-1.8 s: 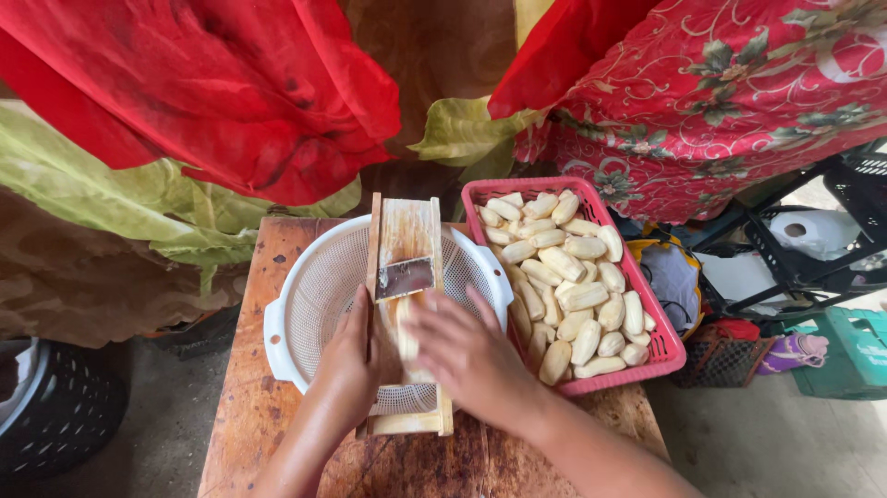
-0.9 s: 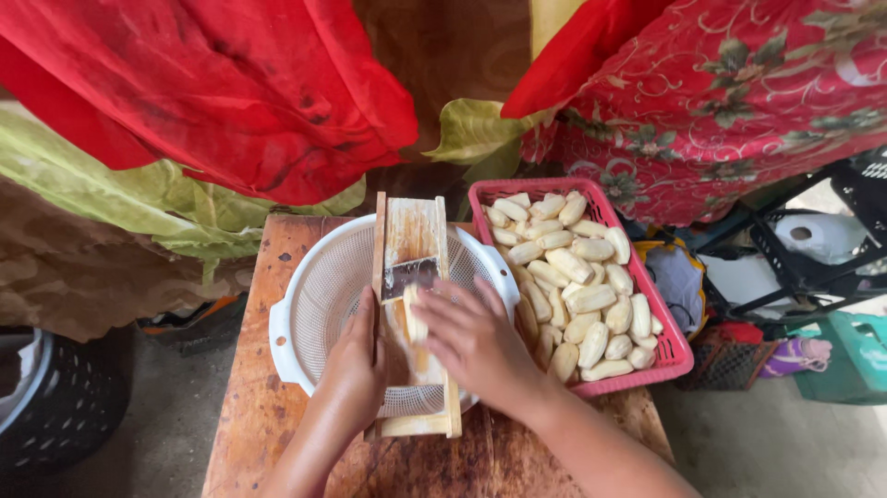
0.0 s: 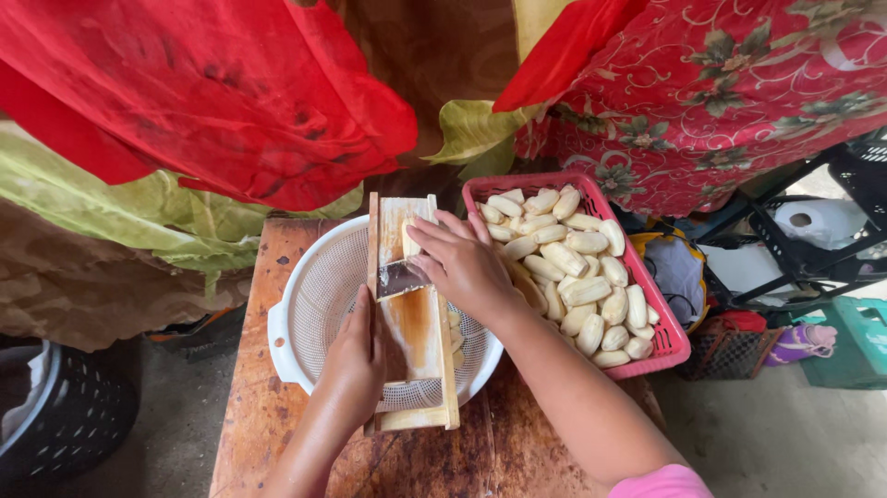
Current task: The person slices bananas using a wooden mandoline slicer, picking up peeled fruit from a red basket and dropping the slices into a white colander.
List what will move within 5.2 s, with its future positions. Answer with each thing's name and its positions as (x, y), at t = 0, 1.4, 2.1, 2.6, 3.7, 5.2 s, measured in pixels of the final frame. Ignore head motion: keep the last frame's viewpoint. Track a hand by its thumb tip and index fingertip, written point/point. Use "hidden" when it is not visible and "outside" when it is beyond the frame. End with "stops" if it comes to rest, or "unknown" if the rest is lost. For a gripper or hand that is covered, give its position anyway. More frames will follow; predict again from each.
wooden mandoline slicer: (410, 311) (344, 284) (397, 302) stops
peeled banana piece: (413, 241) (363, 196) (384, 236) (400, 303) (401, 300) (382, 275)
left hand: (375, 328)/(356, 285) (295, 278)/(311, 251) (364, 311)/(351, 275) (363, 312)/(347, 278) (365, 321)/(349, 275) (364, 313)/(348, 277)
right hand: (414, 260)/(409, 230) (414, 302)/(418, 301) (396, 257)/(387, 230) (407, 334)/(400, 300) (410, 332)/(396, 298) (385, 300)/(372, 274)

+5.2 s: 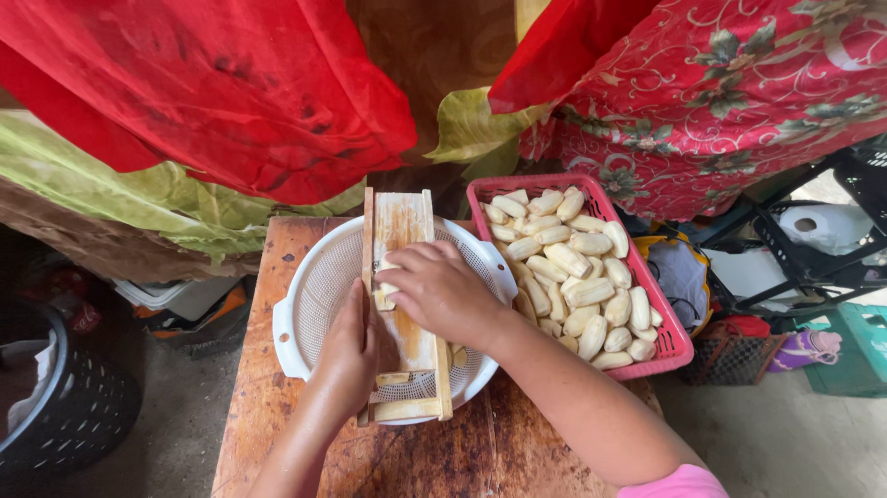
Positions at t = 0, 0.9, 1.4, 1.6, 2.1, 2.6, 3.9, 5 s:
peeled banana piece: (389, 277) (418, 300) (414, 319) (413, 310) (410, 268) (405, 247) (408, 245) (411, 280)
right hand: (392, 302)/(379, 276) (379, 266)/(376, 256) (416, 346)/(408, 301) (412, 337)/(405, 294) (408, 292)/(398, 259) (400, 267)/(394, 233) (418, 290)/(409, 253) (408, 302)/(402, 270)

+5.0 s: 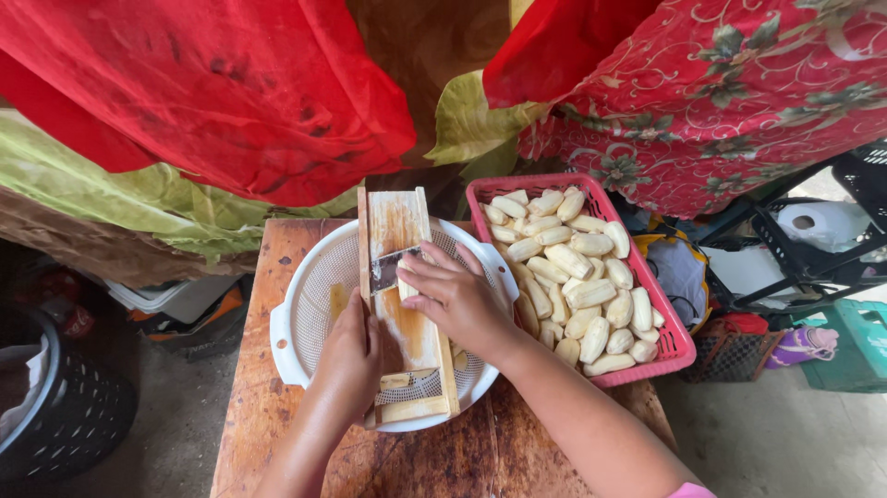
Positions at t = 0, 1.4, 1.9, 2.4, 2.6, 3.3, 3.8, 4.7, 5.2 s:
peeled banana piece: (407, 284) (402, 252) (401, 257) (411, 299) (409, 279) (406, 250) (406, 251) (410, 300) (405, 262)
right hand: (405, 306)/(398, 274) (426, 269)/(432, 263) (404, 278)/(390, 242) (411, 319)/(399, 285) (410, 300)/(398, 272) (407, 270)/(395, 246) (446, 268)/(446, 260) (413, 318)/(401, 290) (409, 275)/(398, 256)

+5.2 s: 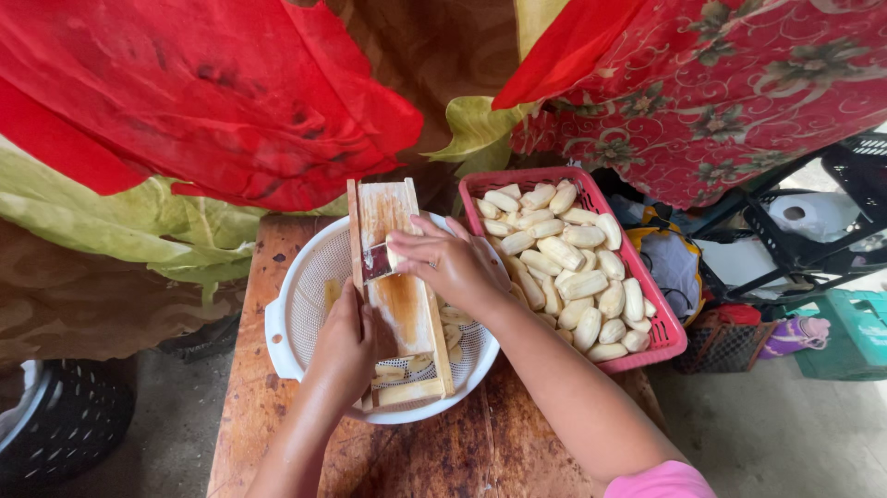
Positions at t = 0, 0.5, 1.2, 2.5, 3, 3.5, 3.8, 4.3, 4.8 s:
peeled banana piece: (396, 255) (396, 239) (394, 251) (395, 256) (396, 252) (393, 261) (400, 296) (400, 281) (398, 258)
right hand: (401, 267)/(390, 249) (402, 276)/(400, 261) (405, 268)/(387, 244) (402, 271)/(395, 256) (435, 263)/(441, 257) (399, 275)/(387, 254) (403, 314)/(393, 289) (408, 290)/(390, 274) (402, 272)/(391, 254)

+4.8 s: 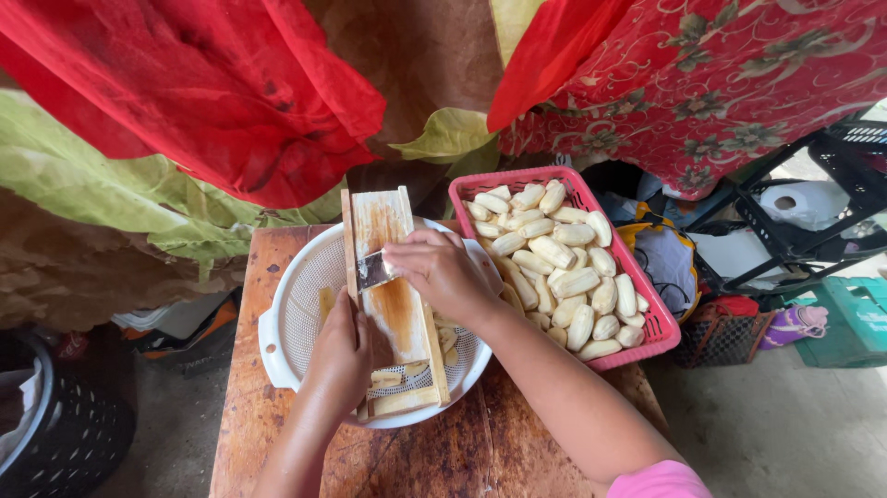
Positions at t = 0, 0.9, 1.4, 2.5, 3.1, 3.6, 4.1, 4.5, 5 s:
peeled banana piece: (392, 261) (393, 292) (394, 279) (400, 277) (396, 259) (399, 267) (404, 298) (399, 292) (391, 272)
right hand: (397, 275)/(385, 257) (397, 302)/(384, 282) (393, 288)/(382, 271) (401, 292)/(391, 271) (395, 276)/(393, 257) (412, 269)/(402, 257) (407, 303)/(400, 289) (402, 301)/(397, 284) (391, 278)/(392, 263)

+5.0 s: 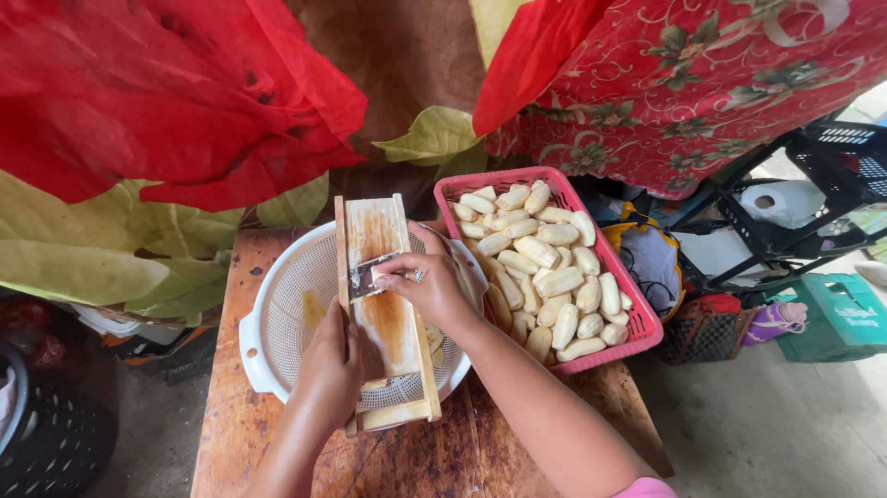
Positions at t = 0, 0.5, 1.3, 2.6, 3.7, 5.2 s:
wooden mandoline slicer: (384, 308) (384, 308) (386, 308) (389, 308) (388, 306) (337, 302)
peeled banana piece: (381, 275) (388, 265) (389, 268) (392, 296) hidden hidden
left hand: (353, 322)/(336, 293) (352, 319)/(340, 293) (354, 324)/(343, 299) (356, 323)/(348, 295) (356, 323)/(343, 294) (301, 310)/(318, 298)
right hand: (381, 282)/(382, 267) (393, 279)/(390, 270) (483, 233)/(476, 252) (394, 301)/(393, 289) (388, 236)/(395, 200) (377, 265)/(359, 258)

